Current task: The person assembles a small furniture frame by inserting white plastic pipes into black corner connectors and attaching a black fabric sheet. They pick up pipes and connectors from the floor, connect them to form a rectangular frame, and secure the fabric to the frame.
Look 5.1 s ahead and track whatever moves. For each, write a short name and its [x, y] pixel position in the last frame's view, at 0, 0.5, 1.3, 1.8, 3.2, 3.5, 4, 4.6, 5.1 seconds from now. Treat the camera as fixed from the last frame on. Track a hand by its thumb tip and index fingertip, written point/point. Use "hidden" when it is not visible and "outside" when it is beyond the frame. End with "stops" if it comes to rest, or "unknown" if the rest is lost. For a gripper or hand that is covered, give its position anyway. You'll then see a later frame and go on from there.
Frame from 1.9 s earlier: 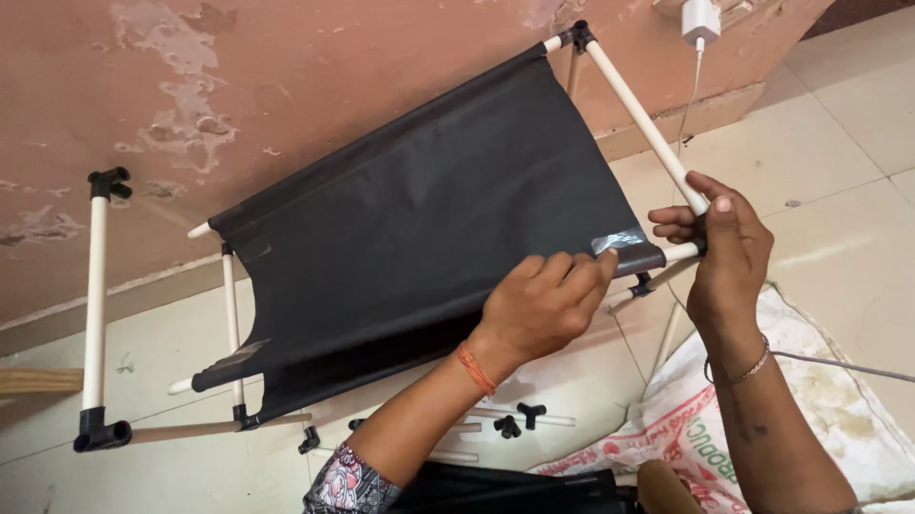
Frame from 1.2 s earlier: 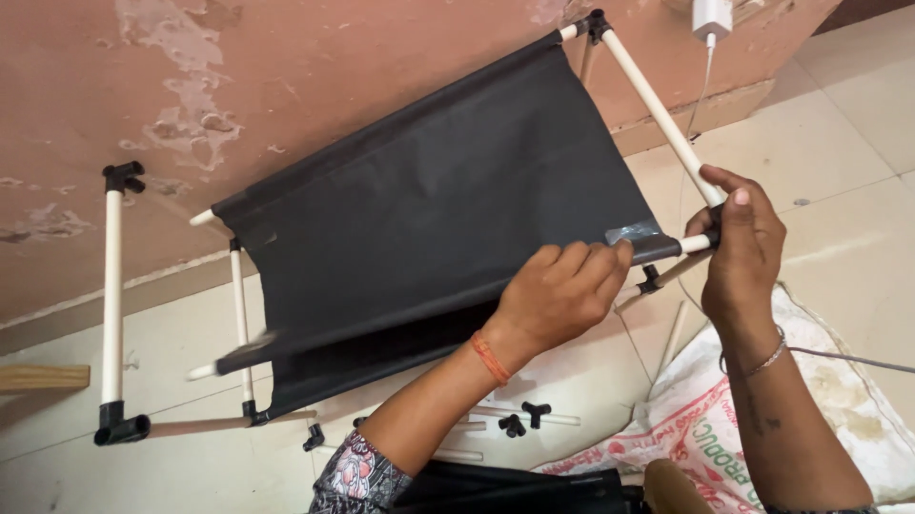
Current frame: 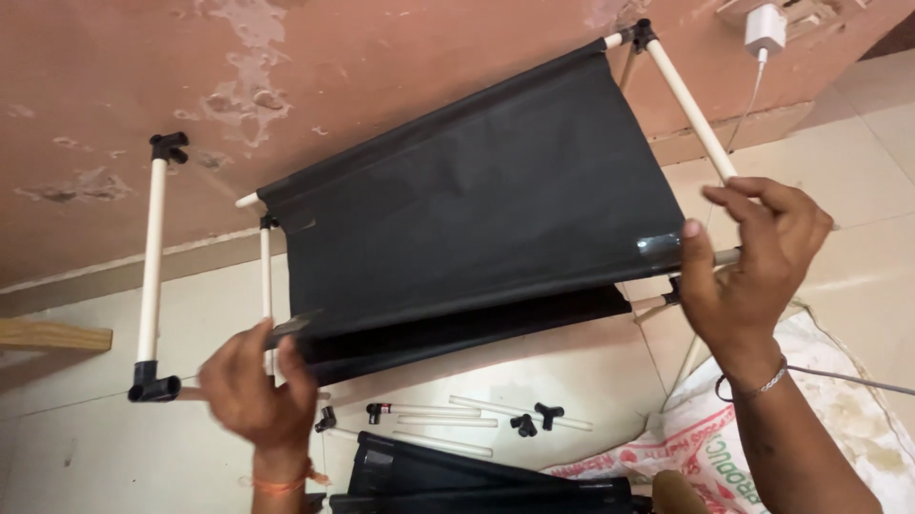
black fabric shelf with pipes: [472, 207] [472, 207] [483, 206] [486, 206] [477, 186] [479, 186] [452, 187] [420, 187] [431, 190]
white pipe rack frame with black connectors: [152, 263] [152, 263] [147, 262] [143, 263] [146, 271] [149, 272] [142, 268] [138, 264] [126, 270]
left hand: [289, 335]/[269, 323] [86, 294]/[98, 290] [155, 209]/[156, 183] [150, 210]/[149, 183] [150, 213]/[160, 187] [150, 213]/[158, 188] [141, 211]/[155, 196] [86, 388]/[94, 356] [140, 404]/[107, 370]
right hand: [691, 217]/[708, 199] [374, 322]/[364, 287] [288, 203]/[266, 180] [276, 184]/[272, 177] [249, 124]/[235, 124] [249, 128]/[233, 128] [229, 156]/[201, 117] [256, 363]/[220, 319] [282, 350]/[251, 321]

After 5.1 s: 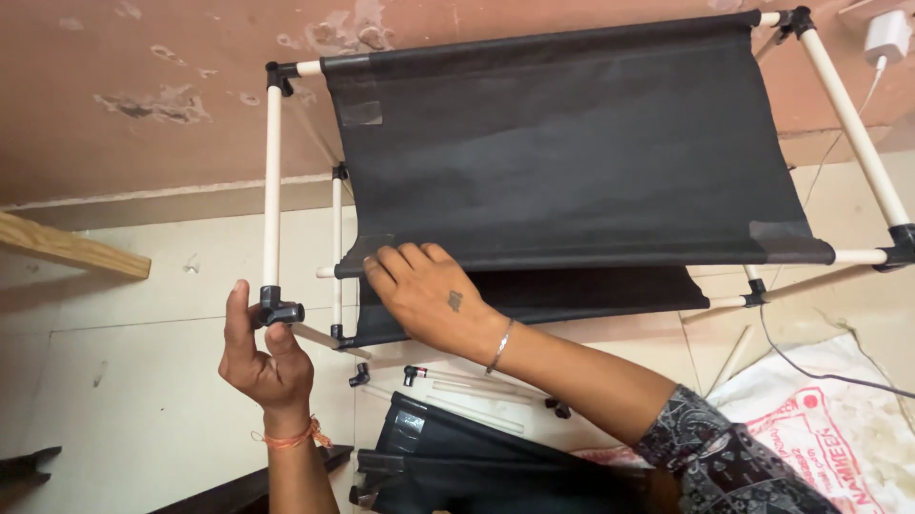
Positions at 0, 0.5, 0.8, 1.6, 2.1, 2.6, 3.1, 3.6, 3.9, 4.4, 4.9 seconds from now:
black fabric shelf with pipes: [565, 154] [562, 161] [559, 164] [549, 163] [550, 162] [550, 161] [548, 163] [555, 164] [558, 165] [558, 165] [552, 175]
left hand: [278, 323]/[242, 285] [270, 320]/[263, 285] [267, 312]/[264, 281] [263, 312]/[255, 283] [267, 314]/[257, 284] [269, 310]/[262, 282] [268, 312]/[260, 282] [263, 310]/[254, 278] [253, 324]/[249, 272] [267, 289]/[261, 256] [265, 279]/[254, 244]
right hand: [399, 293]/[373, 260] [390, 290]/[376, 277] [386, 301]/[381, 291] [379, 299]/[365, 282] [363, 308]/[370, 293] [354, 307]/[373, 298] [353, 301]/[370, 298] [353, 302]/[368, 301] [394, 328]/[400, 278] [749, 245]/[795, 217] outside

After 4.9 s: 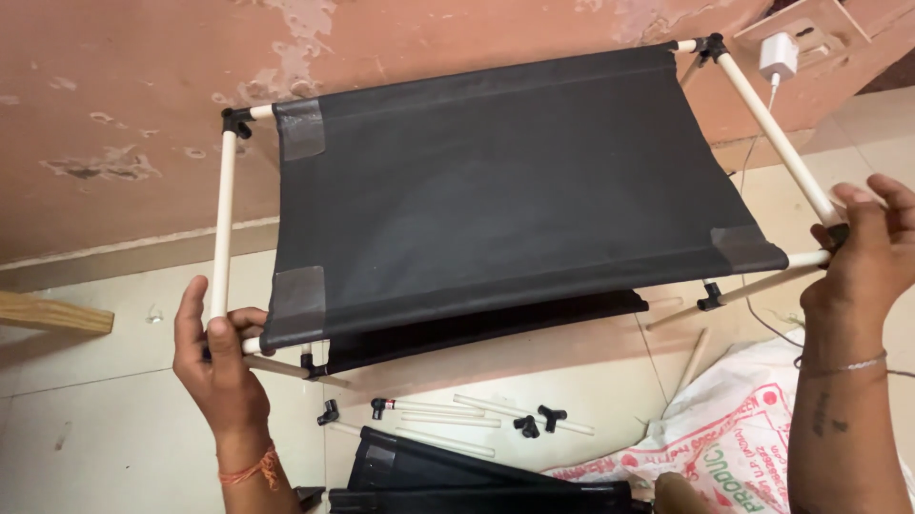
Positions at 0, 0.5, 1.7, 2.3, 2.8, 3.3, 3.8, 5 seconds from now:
left hand: [216, 314]/[207, 280] [207, 311]/[215, 271] [296, 375]/[273, 361] [631, 331]/[641, 311] [640, 317]/[661, 294] [673, 317]/[676, 307] [673, 314]/[681, 304] [681, 310]/[689, 303]
right hand: [857, 203]/[873, 190] [831, 208]/[817, 192] [755, 276]/[816, 266] [705, 299]/[737, 283] [726, 285]/[722, 271] [728, 285]/[717, 271] [730, 285]/[720, 271] [722, 279]/[701, 285]

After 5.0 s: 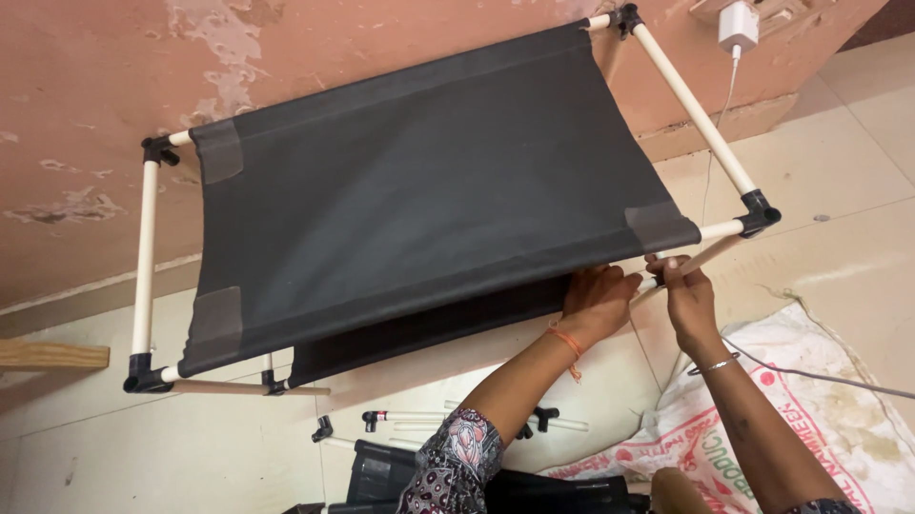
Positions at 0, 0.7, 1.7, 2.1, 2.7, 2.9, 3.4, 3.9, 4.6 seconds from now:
left hand: [630, 295]/[639, 287] [339, 396]/[338, 389] [296, 367]/[280, 380] [291, 367]/[278, 382] [290, 369]/[262, 362] [287, 372]/[250, 361] [282, 368]/[253, 368] [294, 393]/[269, 395] [464, 448]/[466, 406]
right hand: [671, 259]/[653, 267] [662, 263]/[667, 251] [653, 274]/[661, 271] [653, 271]/[666, 278] [657, 263]/[667, 247] [657, 266]/[664, 250] [651, 270]/[669, 269] [584, 328]/[610, 310] [564, 436]/[537, 404]

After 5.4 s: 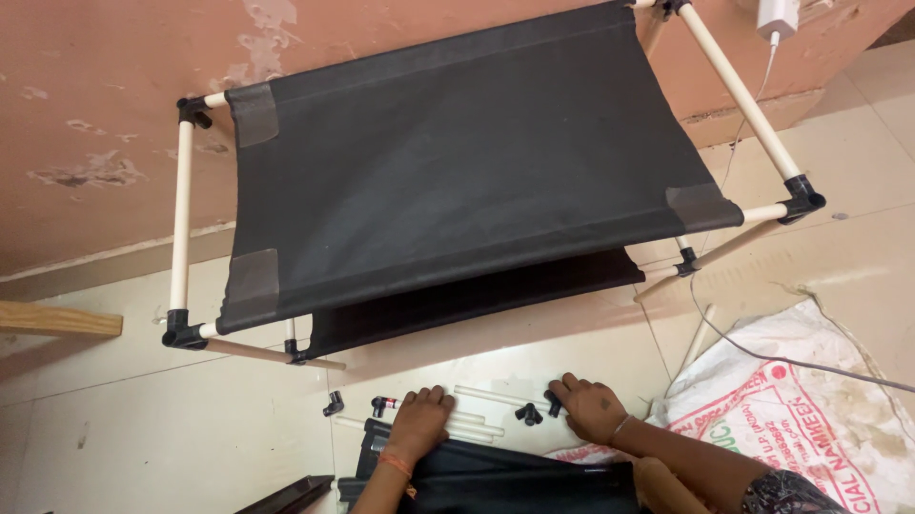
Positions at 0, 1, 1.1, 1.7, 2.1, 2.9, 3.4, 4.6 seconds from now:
bunch of short white pipes: [450, 420] [472, 380] [464, 377] [491, 377] [470, 365] [427, 350] [430, 366] [418, 367]
black connector with red band: [380, 405] hidden hidden [515, 434] [522, 415] [544, 378] [528, 455] [514, 426]
left hand: [441, 434]/[448, 404] [477, 399]/[476, 381] [474, 387]/[476, 377] [500, 383]/[501, 372] [469, 361]/[469, 349] [419, 336]/[427, 322] [426, 335]/[432, 331] [421, 337]/[419, 345]
right hand: [571, 421]/[557, 390] [572, 424]/[554, 385] [569, 420]/[550, 378] [518, 441]/[508, 430] [516, 423]/[519, 424] [555, 357]/[523, 370] [534, 447]/[507, 468] [506, 434]/[509, 422]

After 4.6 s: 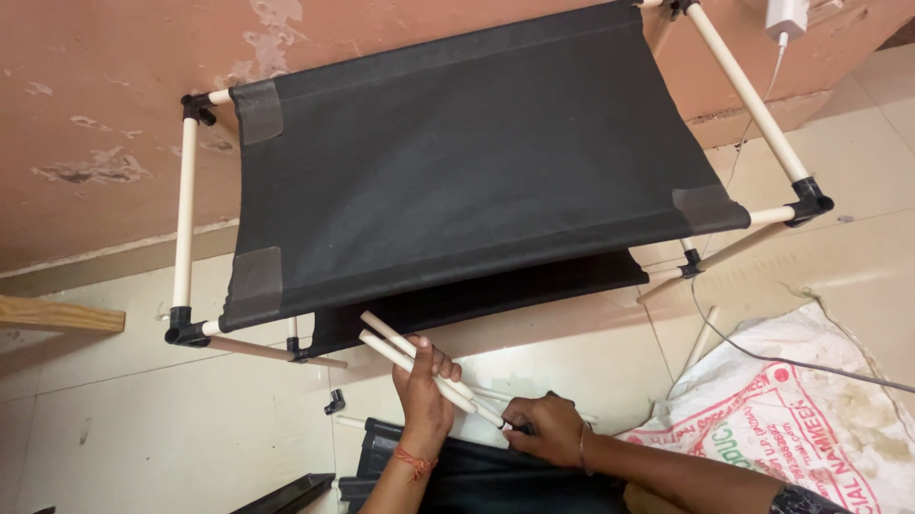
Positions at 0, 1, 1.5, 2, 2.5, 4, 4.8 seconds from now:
bunch of short white pipes: [422, 367] [433, 357] [456, 411] [457, 415] [464, 420] [465, 432] [458, 430]
black connector with red band: [518, 427] [535, 414] [555, 387] hidden hidden hidden [590, 407]
short white pipe: [500, 395] [500, 395] [500, 395] [522, 406] [531, 418] [532, 371] [540, 389]
left hand: [425, 337]/[423, 345] [456, 361]/[451, 354] [450, 418]/[461, 404] [470, 427]/[475, 411] [482, 434]/[491, 422] [505, 456]/[496, 438] [487, 448]/[484, 432]
right hand: [509, 435]/[513, 423] [524, 428]/[529, 419] [551, 394]/[551, 388] [553, 425]/[544, 402] [567, 434]/[559, 416] [571, 385]/[561, 373] [693, 336]/[730, 326]

